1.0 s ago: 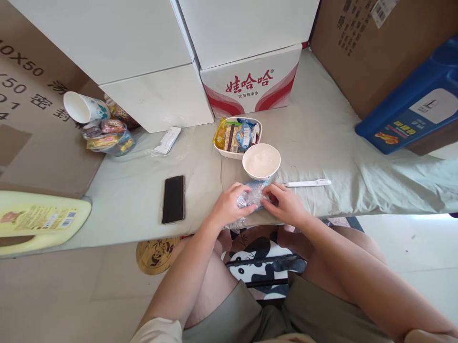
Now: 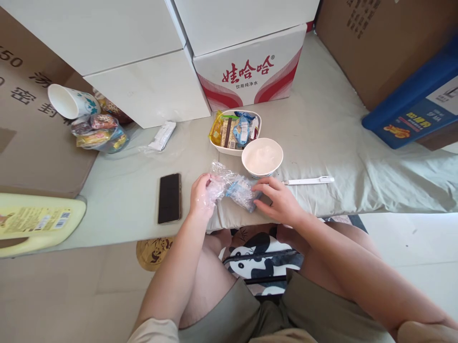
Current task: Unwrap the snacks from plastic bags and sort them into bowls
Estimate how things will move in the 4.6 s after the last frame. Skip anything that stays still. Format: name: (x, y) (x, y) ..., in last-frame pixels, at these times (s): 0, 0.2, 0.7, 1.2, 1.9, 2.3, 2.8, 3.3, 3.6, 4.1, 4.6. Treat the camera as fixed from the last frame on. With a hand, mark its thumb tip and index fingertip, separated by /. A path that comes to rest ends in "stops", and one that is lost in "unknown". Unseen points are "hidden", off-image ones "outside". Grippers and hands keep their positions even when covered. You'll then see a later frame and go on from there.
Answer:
clear plastic snack wrap: (229, 186) (229, 186) (230, 187) (230, 187) (231, 190) (233, 192) (235, 192) stops
left hand: (213, 175)/(215, 180) (209, 175)/(211, 179) (214, 176)/(215, 180) (215, 175)/(216, 180) (219, 176)/(218, 182) (225, 179)/(225, 184) (227, 182)/(229, 186) stops

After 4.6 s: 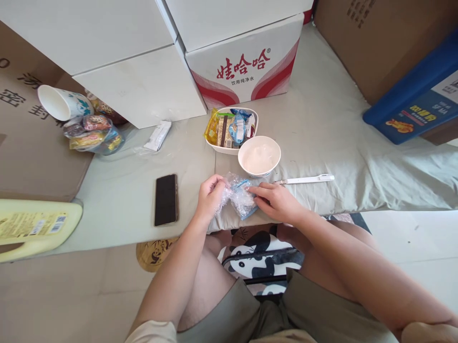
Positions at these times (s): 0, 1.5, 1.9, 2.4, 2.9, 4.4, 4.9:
blue snack packet: (244, 198) (243, 192) (243, 192) (243, 192) (243, 192) (237, 193) (238, 176)
clear plastic snack wrap: (235, 193) (230, 185) (230, 185) (230, 185) (230, 185) (226, 187) (231, 171)
white paper bowl with teal pattern: (62, 103) (62, 103) (62, 103) (55, 100) (46, 96) (189, 153) (189, 153)
left hand: (225, 182)/(227, 187) (204, 201)/(203, 191) (161, 179)/(164, 177) unknown
right hand: (257, 197)/(245, 191) (216, 226)/(202, 213) (210, 220)/(198, 221) unknown

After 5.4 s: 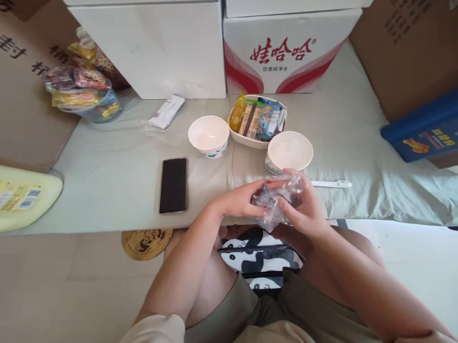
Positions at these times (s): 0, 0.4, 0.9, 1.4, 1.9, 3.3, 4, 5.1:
blue snack packet: (270, 197) (264, 179) (249, 167) (249, 170) (262, 176) (250, 167) (257, 176) (259, 179)
clear plastic snack wrap: (277, 198) (266, 180) (250, 168) (250, 170) (263, 176) (251, 167) (259, 176) (261, 179)
white utility knife: (328, 184) (328, 184) (325, 182) (287, 191) (291, 211) (279, 194) (321, 201) (321, 201)
left hand: (271, 216)/(277, 191) (270, 180)/(266, 166) (254, 169)/(240, 154) (253, 171)/(242, 158) (268, 191)/(262, 167) (254, 173)/(241, 156) (262, 183)/(256, 166) (263, 181)/(257, 167)
right hand: (277, 197)/(280, 174) (275, 200)/(263, 184) (315, 188)/(306, 178) (287, 195)/(277, 190) (281, 188)/(272, 195) (277, 195)/(270, 190) (272, 197)/(268, 193) (277, 193)/(269, 194)

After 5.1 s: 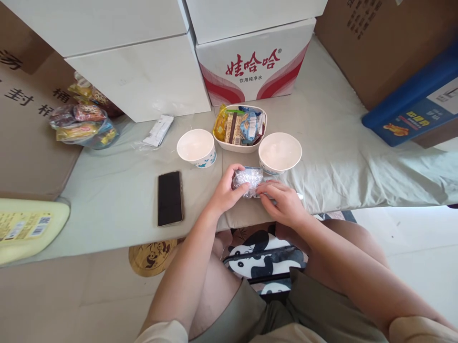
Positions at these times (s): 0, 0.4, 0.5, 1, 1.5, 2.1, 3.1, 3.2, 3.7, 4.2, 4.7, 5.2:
left hand: (249, 184)/(243, 171) (233, 173)/(238, 171) (236, 175)/(240, 172) (243, 180)/(248, 177) (250, 184)/(252, 179) (251, 185)/(252, 180) (251, 184)/(252, 178) (251, 184)/(252, 177) (251, 181)/(252, 177) (245, 175)/(242, 166) (240, 173)/(239, 170) (248, 179)/(244, 177)
right hand: (263, 194)/(256, 195) (261, 190)/(252, 183) (262, 189)/(252, 179) (261, 192)/(253, 192) (258, 190)/(252, 188) (250, 197)/(253, 199) (247, 199)/(251, 190) (248, 198)/(252, 189) (251, 194)/(251, 183) (256, 189)/(251, 181) (258, 188)/(263, 180) (258, 195)/(253, 175)

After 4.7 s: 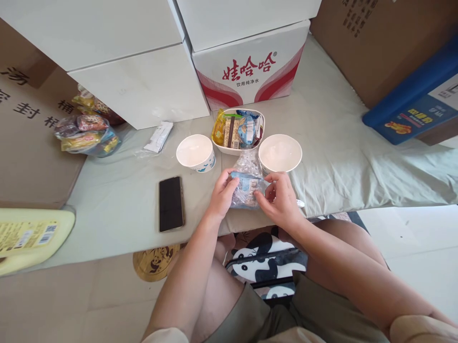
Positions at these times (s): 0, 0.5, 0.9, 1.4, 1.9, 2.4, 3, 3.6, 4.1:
left hand: (239, 178)/(238, 174) (247, 184)/(243, 181) (243, 181)/(241, 184) (242, 179)/(243, 185) (248, 182)/(245, 190) (241, 177)/(242, 179) (245, 178)/(246, 177) stops
right hand: (257, 192)/(263, 183) (257, 199)/(252, 179) (256, 201)/(250, 181) (255, 201)/(250, 185) (261, 200)/(253, 187) (260, 192)/(261, 183) (261, 187)/(259, 186) (264, 188)/(263, 193) (261, 189)/(260, 189)

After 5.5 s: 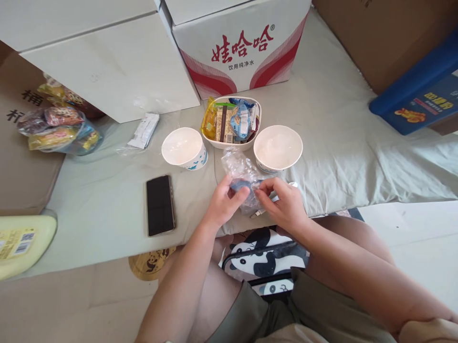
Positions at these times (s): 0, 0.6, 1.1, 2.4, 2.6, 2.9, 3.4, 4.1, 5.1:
blue snack packet: (243, 189) (248, 184) (240, 194) (228, 182) (238, 186) (246, 188) (253, 189) (272, 214) (228, 141)
clear plastic snack wrap: (241, 177) (248, 175) (244, 181) (227, 183) (237, 190) (251, 188) (254, 210) (206, 222) (147, 203)
left hand: (251, 190)/(246, 179) (240, 182)/(245, 172) (244, 179)/(246, 177) (208, 161)/(230, 163) unknown
right hand: (259, 189)/(260, 193) (264, 185)/(257, 180) (249, 201)/(244, 181) (249, 212)/(245, 211) (253, 191)/(255, 182) (261, 190)/(255, 193) (254, 194)/(267, 174) (280, 181)/(246, 176) (219, 144)/(223, 123)

